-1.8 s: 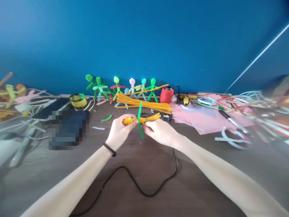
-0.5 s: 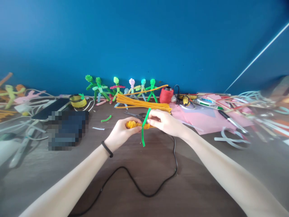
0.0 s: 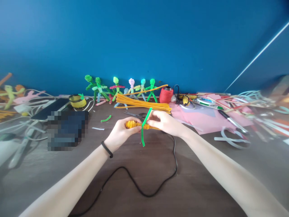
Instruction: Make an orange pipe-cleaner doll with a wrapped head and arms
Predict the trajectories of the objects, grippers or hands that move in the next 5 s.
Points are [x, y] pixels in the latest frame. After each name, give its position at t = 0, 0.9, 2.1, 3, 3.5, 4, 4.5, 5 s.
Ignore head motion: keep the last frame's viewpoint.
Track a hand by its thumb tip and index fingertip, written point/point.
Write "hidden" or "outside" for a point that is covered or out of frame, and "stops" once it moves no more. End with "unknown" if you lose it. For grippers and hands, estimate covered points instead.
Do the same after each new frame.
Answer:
orange pipe-cleaner doll with green arms: [144, 125] [143, 125] [141, 125] [141, 123] [140, 121] [138, 121] [138, 124] [138, 125]
left hand: [143, 127]/[141, 125] [142, 126]/[140, 124] [137, 124]/[138, 124] [140, 124]/[139, 122] [138, 121]/[136, 117] [138, 122]/[137, 118] [139, 124]/[138, 121] [138, 124]/[138, 123]
right hand: [147, 123]/[147, 124] [150, 129]/[145, 129] [146, 125]/[145, 124] [146, 126]/[145, 127] [145, 127]/[142, 124] [140, 128]/[140, 130] [138, 127]/[138, 132] [137, 129]/[137, 133]

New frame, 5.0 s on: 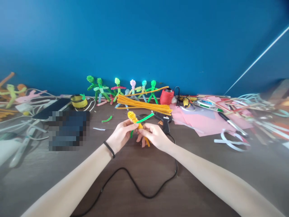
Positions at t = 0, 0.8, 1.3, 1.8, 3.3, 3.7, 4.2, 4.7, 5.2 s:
orange pipe-cleaner doll with green arms: [140, 127] [135, 128] [135, 128] [134, 126] [134, 125] [138, 127] [142, 130] [144, 129] [147, 134]
single orange pipe cleaner: hidden hidden hidden [167, 113] [164, 125] [166, 129] [173, 134] [169, 130] [167, 127]
left hand: [140, 125]/[139, 124] [135, 125]/[131, 127] [135, 126]/[132, 127] [132, 123]/[129, 125] [133, 121]/[132, 122] [137, 123]/[136, 123] [143, 126]/[141, 127] [143, 125]/[143, 124] [146, 128]/[145, 129]
right hand: [139, 130]/[138, 134] [143, 108]/[139, 107] [140, 103]/[138, 103] [155, 105]/[154, 106] [156, 125]/[159, 130] [152, 129]/[155, 129] [153, 131]/[152, 132] [153, 129]/[152, 130] [154, 132]/[152, 131]

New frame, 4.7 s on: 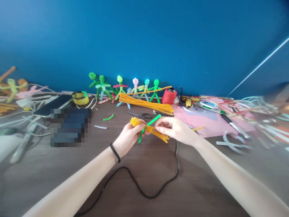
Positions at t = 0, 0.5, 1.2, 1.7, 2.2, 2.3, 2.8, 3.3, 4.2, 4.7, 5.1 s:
orange pipe-cleaner doll with green arms: [147, 129] [150, 134] [156, 146] [154, 141] [146, 130] [146, 129] [149, 131] [149, 133] [153, 147] [153, 153] [152, 150]
single orange pipe cleaner: [173, 130] [171, 128] [182, 124] [192, 124] [176, 124] [174, 123] [176, 127] [175, 128] [174, 127] [175, 128] [173, 131]
left hand: [147, 124]/[146, 124] [149, 128]/[149, 129] [157, 141]/[157, 143] [153, 137]/[154, 139] [146, 125]/[146, 127] [145, 124]/[145, 126] [149, 126]/[148, 127] [149, 127]/[150, 128] [156, 140]/[155, 142] [155, 144]/[155, 148] [154, 143]/[153, 145]
right hand: [157, 129]/[155, 130] [157, 132]/[156, 131] [156, 130]/[156, 134] [154, 132]/[155, 136] [154, 129]/[152, 132] [154, 128]/[151, 131] [156, 126]/[151, 130] [156, 127]/[152, 130] [157, 135]/[156, 137] [157, 135]/[157, 138] [160, 144]/[156, 139]

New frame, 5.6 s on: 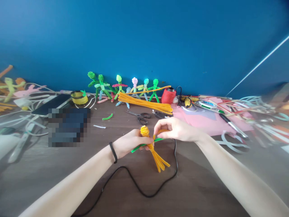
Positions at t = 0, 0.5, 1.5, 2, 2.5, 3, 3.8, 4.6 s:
orange pipe-cleaner doll with green arms: [151, 148] [149, 147] [149, 148] [147, 154] [143, 134] [145, 143] [144, 146] [144, 142]
single orange pipe cleaner: [171, 130] [169, 130] [171, 126] [192, 130] [172, 129] [174, 127] [179, 125] [174, 128]
left hand: [154, 141]/[153, 145] [152, 141]/[151, 143] [152, 141]/[151, 141] [152, 148]/[152, 151] [145, 129]/[144, 131] [149, 137]/[147, 136] [147, 139]/[146, 142] [147, 134]/[144, 134]
right hand: [159, 138]/[156, 136] [154, 134]/[148, 138] [155, 135]/[153, 136] [153, 136]/[152, 140] [153, 130]/[150, 132] [153, 133]/[152, 135] [153, 133]/[151, 137] [152, 134]/[148, 135]

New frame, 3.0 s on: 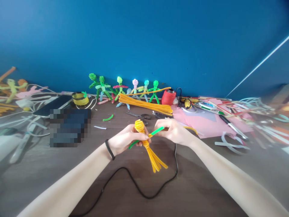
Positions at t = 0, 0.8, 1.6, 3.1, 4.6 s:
orange pipe-cleaner doll with green arms: [146, 144] [144, 146] [144, 143] [144, 151] [139, 150]
left hand: [149, 138]/[148, 137] [147, 140]/[147, 143] [147, 136]/[145, 135] [153, 146]/[152, 149] [150, 145]/[149, 149]

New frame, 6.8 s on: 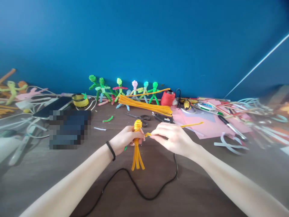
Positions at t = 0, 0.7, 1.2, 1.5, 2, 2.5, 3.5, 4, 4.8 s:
orange pipe-cleaner doll with green arms: [136, 142] [135, 144] [136, 141] [135, 144] [139, 150] [137, 139] [137, 147] [134, 138] [136, 149]
single orange pipe cleaner: [176, 128] [169, 134] [160, 136] [161, 137] [167, 134] [174, 135] [160, 132] [173, 134] [176, 134]
left hand: [145, 136]/[144, 139] [145, 138]/[143, 138] [146, 131]/[145, 137] [148, 138]/[148, 141] [151, 146]/[152, 151] [146, 131]/[143, 136] [149, 144]/[150, 149] [144, 130]/[142, 135] [148, 147]/[149, 150]

